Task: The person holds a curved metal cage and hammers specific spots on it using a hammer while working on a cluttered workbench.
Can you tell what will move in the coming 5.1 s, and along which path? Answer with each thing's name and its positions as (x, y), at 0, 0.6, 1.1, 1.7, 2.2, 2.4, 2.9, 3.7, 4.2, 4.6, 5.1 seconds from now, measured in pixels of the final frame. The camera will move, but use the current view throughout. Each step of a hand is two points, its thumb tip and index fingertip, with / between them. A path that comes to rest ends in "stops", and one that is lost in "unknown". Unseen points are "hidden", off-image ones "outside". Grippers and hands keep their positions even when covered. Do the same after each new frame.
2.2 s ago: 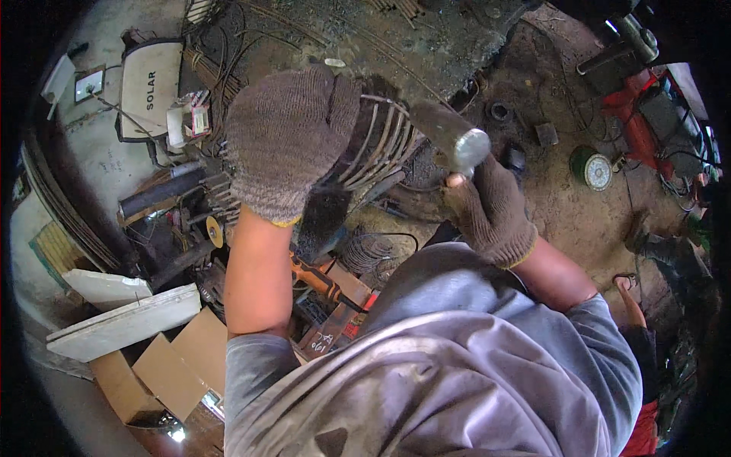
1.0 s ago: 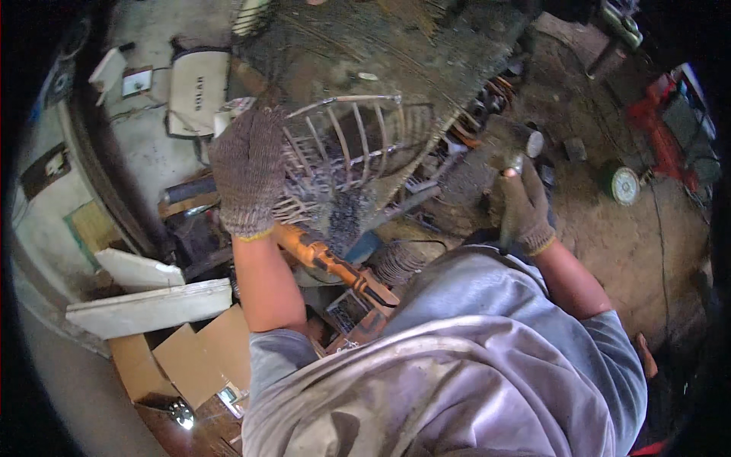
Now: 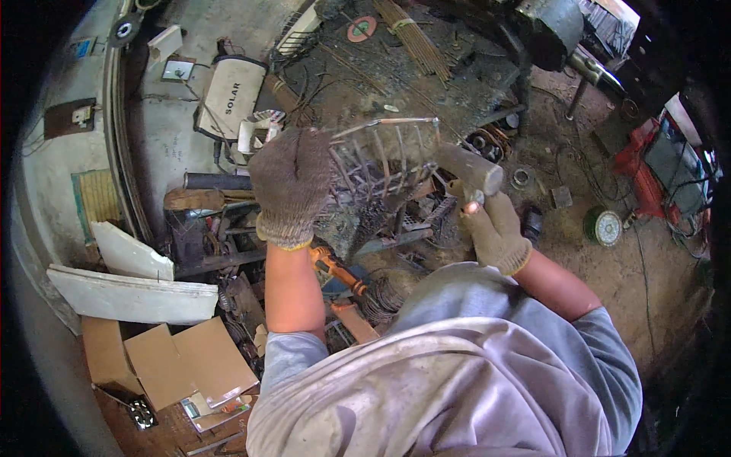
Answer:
curved metal wire cage: (375, 160) (405, 148) (406, 148) (406, 149) (403, 150) (406, 151) (405, 151) (405, 152) (405, 151) (380, 152) (367, 166)
steel hammer: (474, 194) (469, 181) (456, 179) (469, 177) (470, 177) (483, 176) (480, 171) (494, 177) (496, 177) (507, 166) (487, 108)
left hand: (312, 131)/(311, 141) (414, 102)/(389, 94) (402, 121)/(373, 112) (400, 124)/(369, 117) (402, 126)/(371, 118) (400, 125)/(367, 119) (401, 121)/(367, 117) (396, 120)/(366, 116) (395, 121)/(369, 116) (328, 120)/(314, 133) (285, 143)/(282, 147)
right hand: (466, 202)/(459, 191) (466, 185)/(463, 179) (455, 184)/(449, 177) (462, 186)/(464, 173) (463, 182)/(461, 173) (473, 183)/(468, 175) (472, 178)/(467, 168) (471, 179)/(470, 170) (489, 180)/(482, 179) (489, 171)/(488, 161) (452, 140)/(449, 111)

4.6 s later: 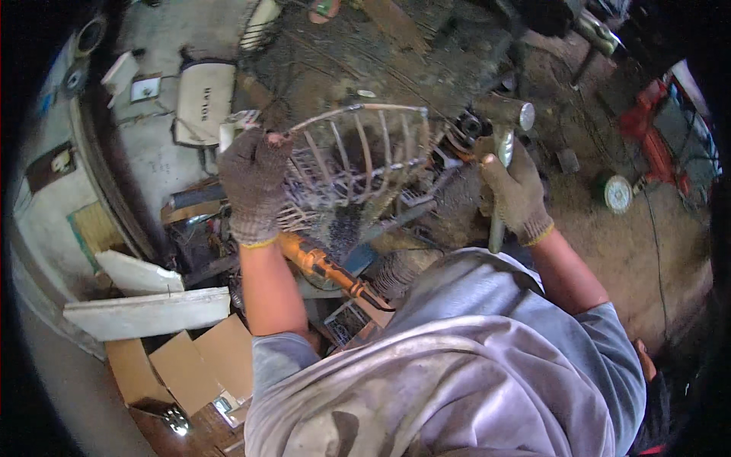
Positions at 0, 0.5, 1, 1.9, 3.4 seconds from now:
curved metal wire cage: (352, 154) (332, 185) (372, 207) (380, 244) (348, 183)
steel hammer: (504, 150) (467, 102) (438, 102) (422, 137) (519, 163)
left hand: (285, 132)/(276, 145) (244, 167)/(246, 167) (283, 165)/(267, 152) (307, 199)/(297, 194) (235, 190)/(261, 191)
right hand: (482, 158)/(481, 144) (421, 155)/(420, 106) (433, 179)/(399, 122) (437, 222)/(412, 160) (505, 185)/(488, 145)

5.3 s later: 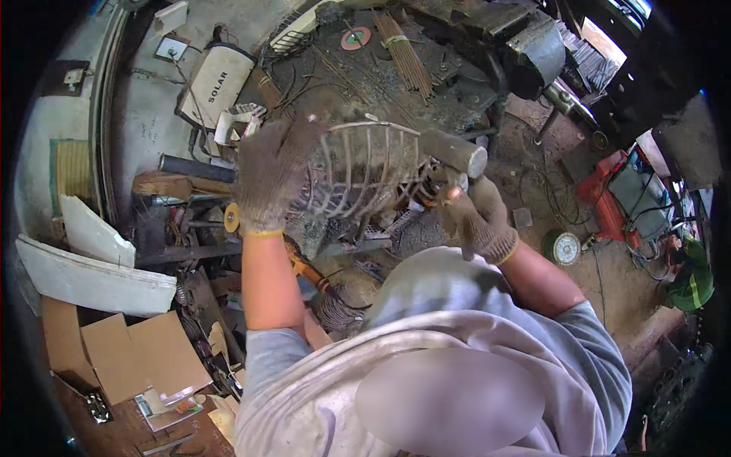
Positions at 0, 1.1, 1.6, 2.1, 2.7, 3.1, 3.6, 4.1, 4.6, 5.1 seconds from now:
curved metal wire cage: (352, 169) (380, 157) stops
steel hammer: (455, 181) (442, 184) (466, 186) (463, 186) (429, 171) (428, 171) (465, 176) (462, 169) (451, 172) (459, 172)
left hand: (312, 123)/(300, 134) (374, 119)/(349, 115) (369, 123)/(343, 120) stops
right hand: (449, 193)/(438, 170) (437, 191)/(435, 179) (449, 183)/(444, 164) (438, 186)/(436, 172) (425, 179)/(428, 175) (429, 178)/(428, 177) (447, 182)/(443, 175) (454, 171)/(442, 170) (440, 177)/(434, 178) (443, 177)/(440, 171)

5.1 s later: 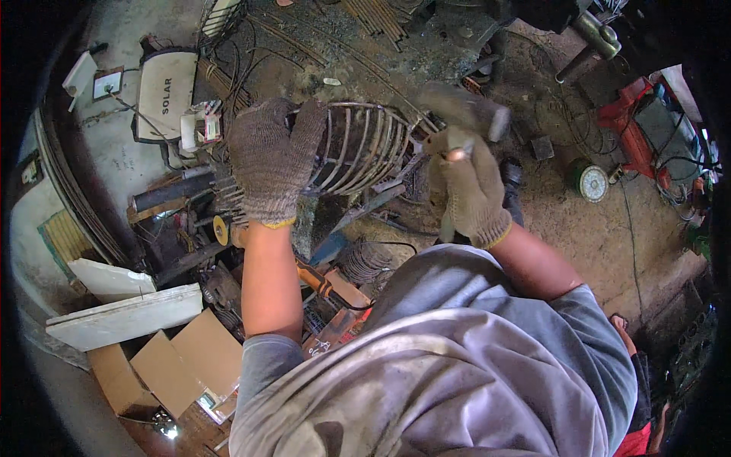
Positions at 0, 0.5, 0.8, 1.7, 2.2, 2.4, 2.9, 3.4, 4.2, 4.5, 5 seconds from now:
curved metal wire cage: (346, 149) (345, 150) (330, 158) (320, 169) (333, 173) (334, 183) (340, 195) (316, 181) (324, 147) stops
steel hammer: (459, 143) (454, 144) (482, 136) (500, 114) (517, 97) (517, 104) (513, 118) (468, 229) (440, 142) (430, 145) (436, 149)
left hand: (314, 108)/(290, 113) (317, 103)/(292, 112) (256, 132)/(250, 145) (192, 184)/(219, 174) (234, 228)/(239, 200) (237, 227)/(248, 202) (248, 234)/(257, 213) (230, 220)/(243, 225) (300, 107)/(281, 104) (300, 110)/(273, 103) (304, 110)/(274, 110)
right hand: (436, 157)/(433, 141) (444, 152)/(436, 146) (467, 138)/(460, 132) (453, 149)/(450, 105) (463, 128)/(466, 93) (460, 141)/(464, 100) (457, 152)/(459, 103) (433, 253)/(412, 168) (428, 155)/(425, 137) (411, 157)/(407, 133) (406, 160)/(399, 134)

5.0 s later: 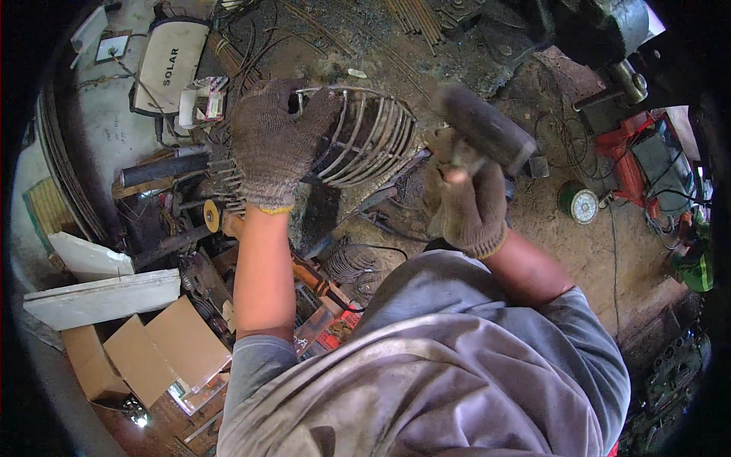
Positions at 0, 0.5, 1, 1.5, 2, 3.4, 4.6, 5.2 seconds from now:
curved metal wire cage: (352, 136) (343, 130) (340, 129) (342, 127) (344, 129) (330, 150) (377, 187) (361, 164)
steel hammer: (469, 158) (470, 136) (461, 126) (452, 123) (432, 126) (475, 116) (552, 124) (536, 63)
left hand: (337, 94)/(301, 89) (325, 93)/(290, 91) (322, 90)/(289, 93) (327, 87)/(291, 95) (320, 89)/(288, 91) (242, 109)/(249, 119) (215, 166)/(256, 163) (257, 188)/(272, 179)
right hand: (440, 164)/(432, 136) (441, 147)/(432, 132) (440, 130)/(426, 119) (439, 129)/(429, 124) (412, 137)/(410, 118) (456, 121)/(454, 112) (524, 145)/(498, 110) (497, 80)/(480, 52)

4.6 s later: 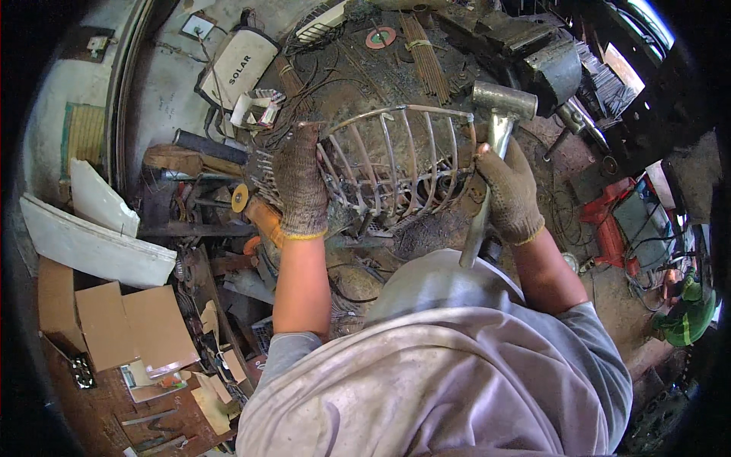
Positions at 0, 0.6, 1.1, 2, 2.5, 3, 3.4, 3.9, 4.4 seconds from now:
curved metal wire cage: (394, 163) (388, 149) (358, 149) (350, 137) (356, 138) (353, 139) (340, 133) (360, 144) (357, 155)
steel hammer: (498, 137) (485, 101) (479, 130) (442, 156) (472, 137) (461, 140) (487, 144) (430, 162) (432, 155)
left hand: (304, 125)/(322, 139) (322, 149)/(323, 157) (292, 170)/(297, 177) (268, 175)/(276, 171) (284, 170)/(286, 173) (275, 170)/(285, 166) (254, 167)/(267, 148) (293, 166)/(296, 163) (293, 174)/(292, 168)
right hand: (479, 145)/(469, 133) (462, 107)/(459, 99) (469, 136)/(459, 123) (436, 165)/(410, 177) (452, 158)/(432, 173) (468, 139)/(429, 153) (495, 137)/(463, 143) (429, 161)/(406, 173) (426, 158)/(402, 167)

